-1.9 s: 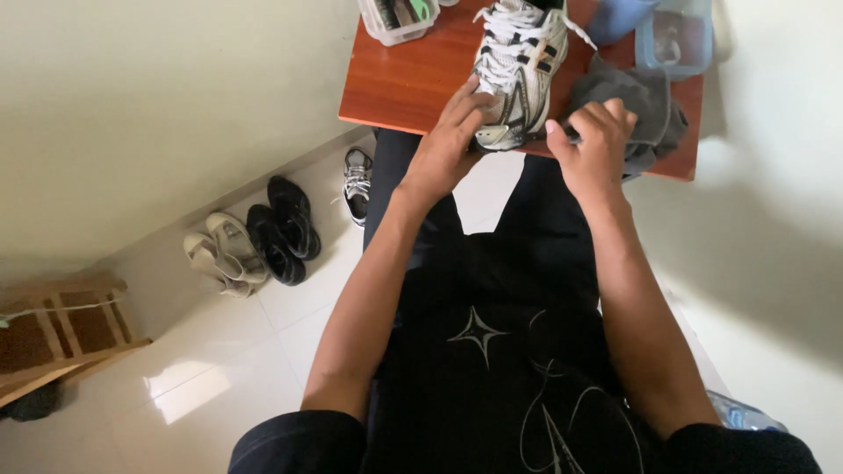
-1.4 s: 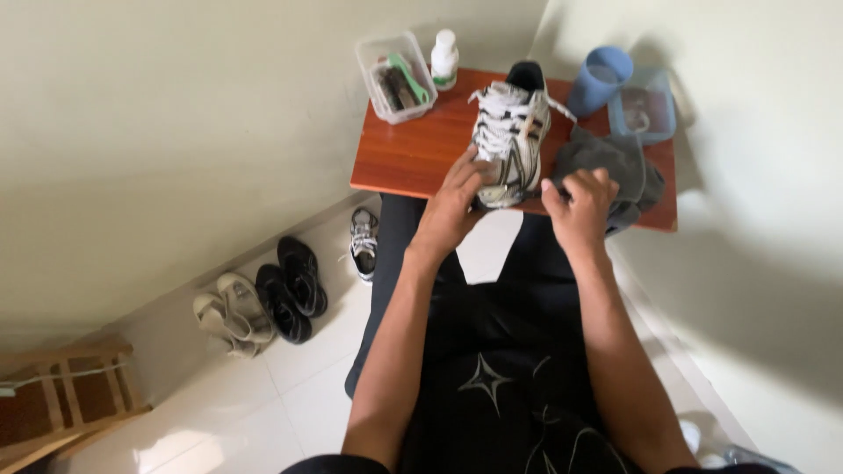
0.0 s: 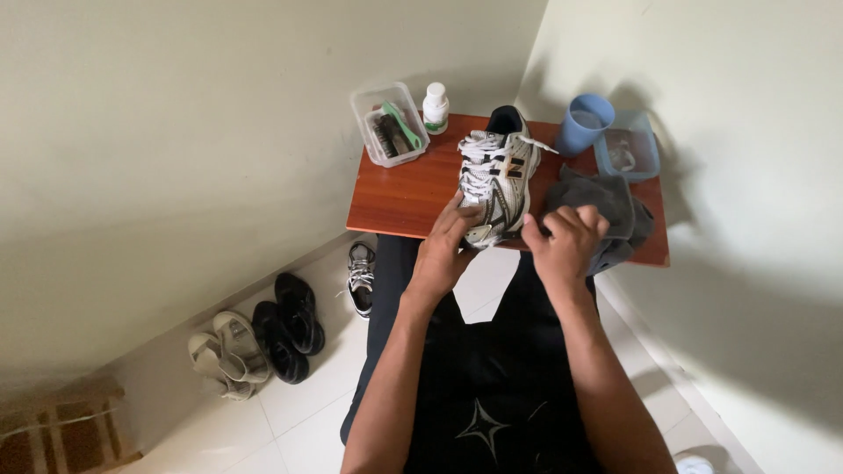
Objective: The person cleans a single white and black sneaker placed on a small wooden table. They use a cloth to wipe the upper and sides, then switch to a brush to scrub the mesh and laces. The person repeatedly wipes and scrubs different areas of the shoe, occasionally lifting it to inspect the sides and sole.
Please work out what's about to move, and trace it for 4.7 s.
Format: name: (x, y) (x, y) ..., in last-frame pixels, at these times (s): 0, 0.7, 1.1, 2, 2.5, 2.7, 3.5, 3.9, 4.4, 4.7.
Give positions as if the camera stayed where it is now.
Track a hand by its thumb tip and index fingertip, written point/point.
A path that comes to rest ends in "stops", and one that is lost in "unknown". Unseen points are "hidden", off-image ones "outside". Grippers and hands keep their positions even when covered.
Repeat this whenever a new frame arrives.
small black brush: (511, 236) (507, 231) (519, 226) (492, 240) (527, 226) (536, 225) (499, 275) (500, 266) (504, 231) (520, 226)
right hand: (520, 217)/(542, 235) (523, 214)/(541, 232) (527, 212)/(546, 228) (506, 218)/(524, 237) (535, 211)/(552, 230) (552, 207)/(566, 231) (501, 255)/(494, 228) (503, 250)/(497, 224) (513, 217)/(531, 229) (528, 209)/(546, 221)

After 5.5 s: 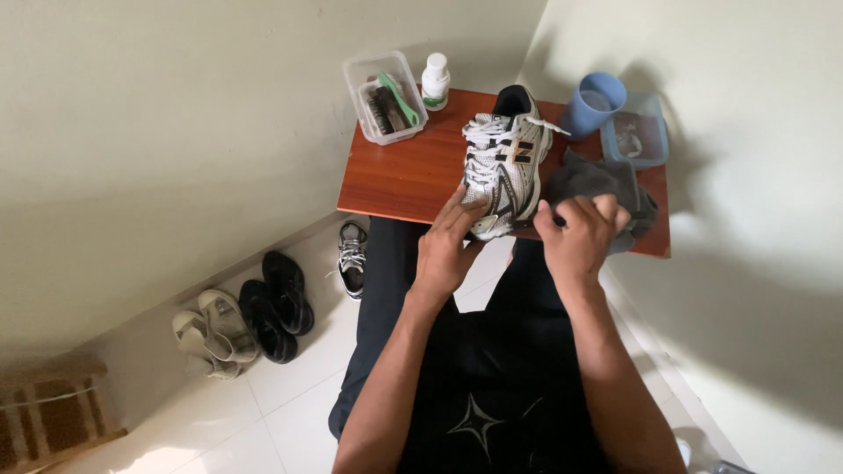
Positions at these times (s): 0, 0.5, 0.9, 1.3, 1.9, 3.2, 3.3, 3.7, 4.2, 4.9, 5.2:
small black brush: (528, 225) (497, 236) (494, 238) (493, 238) (529, 224) (497, 236) (517, 228) (522, 227) (523, 229) (509, 236) (492, 239)
right hand: (537, 206)/(553, 225) (516, 213)/(534, 231) (513, 213)/(531, 233) (511, 213)/(527, 232) (541, 206)/(555, 224) (515, 213)/(530, 233) (532, 207)/(547, 225) (537, 208)/(550, 227) (542, 208)/(553, 228) (528, 214)/(540, 235) (514, 217)/(526, 238)

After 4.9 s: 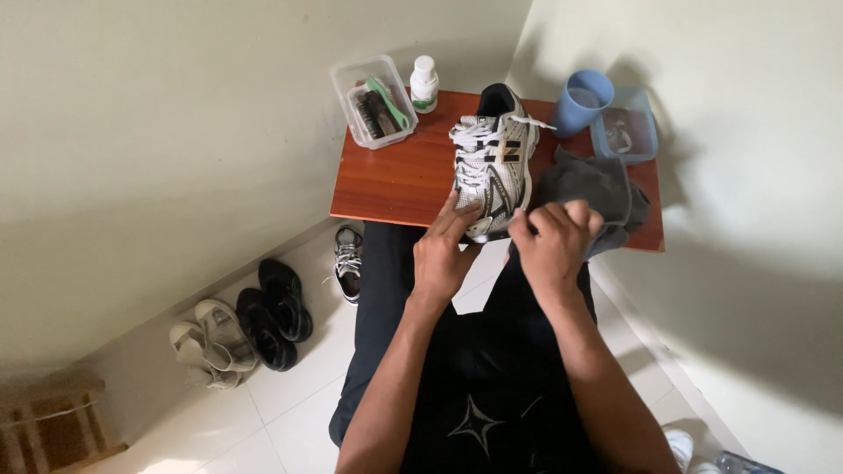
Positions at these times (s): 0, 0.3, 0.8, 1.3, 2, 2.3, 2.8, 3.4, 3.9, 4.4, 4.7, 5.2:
small black brush: (499, 234) (483, 239) (488, 239) (523, 221) (527, 218) (504, 228) (517, 223) (492, 234) (509, 231) (515, 228) (516, 229) (510, 230)
right hand: (518, 212)/(530, 232) (503, 216)/(516, 236) (510, 217)/(520, 237) (537, 202)/(549, 222) (539, 201)/(550, 221) (519, 207)/(533, 227) (536, 202)/(546, 223) (515, 212)/(524, 231) (526, 210)/(536, 231) stops

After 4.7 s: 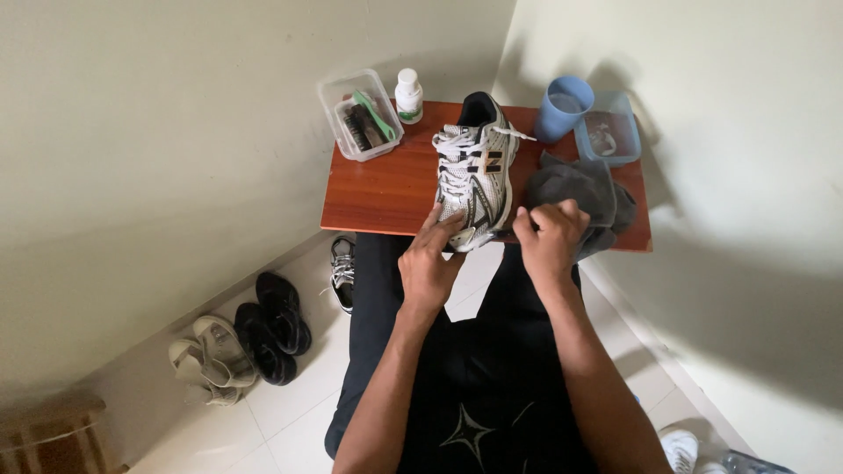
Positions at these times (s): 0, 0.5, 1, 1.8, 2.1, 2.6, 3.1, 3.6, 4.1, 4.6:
small black brush: (504, 234) (498, 236) (481, 242) (485, 238) (481, 244) (502, 234) (502, 233) (479, 243) (506, 232) (497, 236)
right hand: (518, 212)/(529, 231) (514, 212)/(526, 233) (498, 219)/(509, 237) (502, 218)/(512, 239) (501, 218)/(512, 239) (517, 210)/(526, 231) (521, 213)/(528, 234) (498, 219)/(508, 238) (516, 210)/(528, 229) (516, 213)/(524, 234)

